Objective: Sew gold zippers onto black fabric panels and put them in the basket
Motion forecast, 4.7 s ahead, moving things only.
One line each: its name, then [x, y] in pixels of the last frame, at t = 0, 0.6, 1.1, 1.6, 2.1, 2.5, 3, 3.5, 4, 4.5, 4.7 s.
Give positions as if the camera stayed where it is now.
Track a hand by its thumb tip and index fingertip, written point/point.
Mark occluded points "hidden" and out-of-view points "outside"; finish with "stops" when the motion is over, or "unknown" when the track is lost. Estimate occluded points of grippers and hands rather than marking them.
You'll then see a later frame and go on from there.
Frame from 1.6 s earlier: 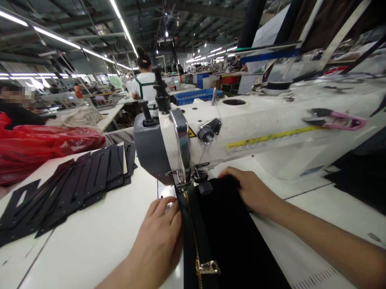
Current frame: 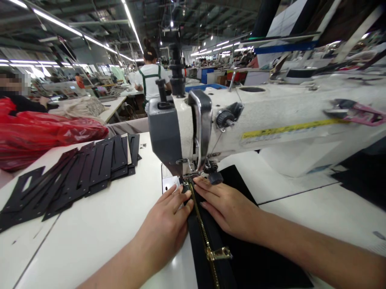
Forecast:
black fabric panel with gold zipper: [232, 245] [229, 232] [229, 230] [229, 227] [224, 208] [219, 202] [229, 221] [226, 215] [223, 208] [219, 199] [219, 194]
left hand: [185, 215]/[198, 206] [183, 207]/[196, 198] [191, 248]/[204, 237] [188, 254]/[204, 242] [190, 224]/[199, 224] [193, 232]/[198, 236] [189, 232]/[197, 214] [191, 231]/[198, 216] [187, 224]/[194, 218] [184, 210]/[193, 205] [183, 206]/[192, 204]
right hand: [205, 201]/[192, 188] [202, 197]/[189, 185] outside [221, 283]/[207, 275] [215, 253]/[210, 233] [211, 228]/[206, 234] [215, 268]/[202, 274] [218, 250]/[199, 228] [212, 243]/[203, 243] [205, 225]/[195, 224] [203, 219]/[193, 215]

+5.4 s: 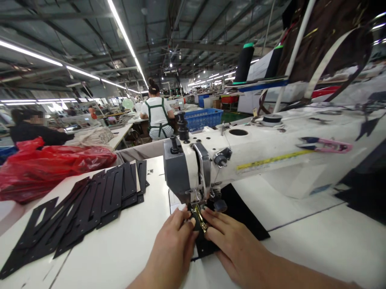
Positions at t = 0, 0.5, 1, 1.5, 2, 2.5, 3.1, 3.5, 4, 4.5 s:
black fabric panel with gold zipper: [227, 213] [226, 211] [217, 217] [220, 210] [222, 212] [225, 213] [226, 204] [223, 201] stops
left hand: [193, 230]/[201, 227] [194, 227]/[200, 224] [191, 224]/[195, 226] [198, 233]/[208, 226] [196, 228]/[211, 224] [196, 233]/[206, 226] [200, 240]/[205, 234] [197, 228]/[202, 222] [194, 221]/[198, 222] [193, 217]/[197, 221]
right hand: [222, 246]/[200, 234] [217, 235]/[198, 230] [204, 231]/[199, 225] [203, 206]/[199, 210] [204, 207]/[206, 208] unknown

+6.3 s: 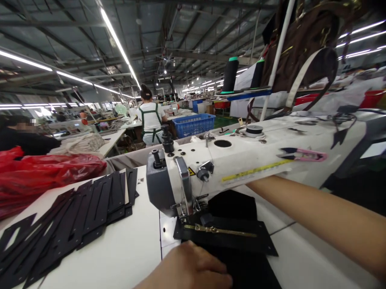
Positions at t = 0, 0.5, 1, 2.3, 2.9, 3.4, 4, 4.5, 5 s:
black fabric panel with gold zipper: [235, 245] [233, 246] [234, 253] [227, 250] [225, 244] [224, 244] [247, 240] outside outside
left hand: outside outside/[266, 272] [180, 248]/[183, 233] [183, 237]/[188, 234] [182, 231]/[186, 234] [181, 236]/[186, 236] [179, 259]/[182, 235] outside outside

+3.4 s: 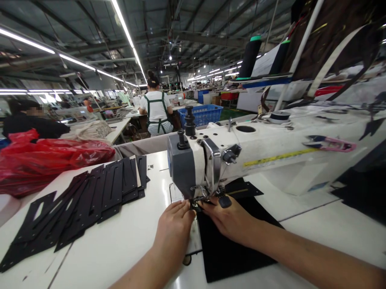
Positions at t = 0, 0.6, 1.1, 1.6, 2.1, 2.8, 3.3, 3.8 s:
black fabric panel with gold zipper: [235, 225] [257, 223] outside outside outside outside outside outside
left hand: [193, 216]/[198, 216] [193, 235]/[195, 215] [217, 279]/[218, 274] outside outside outside outside outside
right hand: [209, 210]/[200, 209] [227, 221]/[223, 200] [314, 251]/[328, 261] [296, 277]/[303, 283] outside outside [219, 288]/[222, 273] outside

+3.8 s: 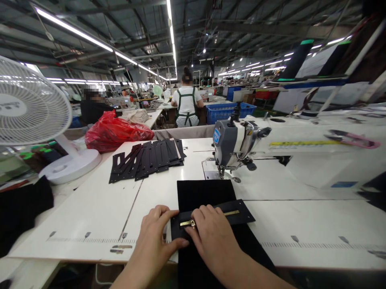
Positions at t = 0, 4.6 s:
right hand: [193, 224]/[192, 223] [249, 210]/[234, 210]

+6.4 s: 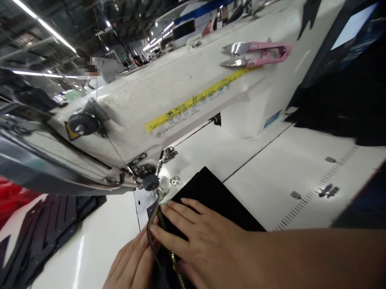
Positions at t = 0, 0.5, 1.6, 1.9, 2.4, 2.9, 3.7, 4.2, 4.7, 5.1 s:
black fabric panel with gold zipper: [202, 225] [205, 232] [199, 228] [192, 206] [188, 199] [189, 202] [190, 207] [198, 210] [204, 215] [200, 214]
black slotted zipper frame piece: [158, 257] [165, 262] [170, 253] [168, 228] [167, 218] [168, 220] [168, 227] [168, 233] [173, 233] [168, 238]
right hand: [171, 269]/[152, 228] [173, 265]/[157, 222] [192, 241]/[160, 222] [184, 217]/[156, 203] [185, 207]/[155, 200] [187, 211]/[155, 202] [182, 217]/[158, 201] [182, 256]/[162, 252] unknown

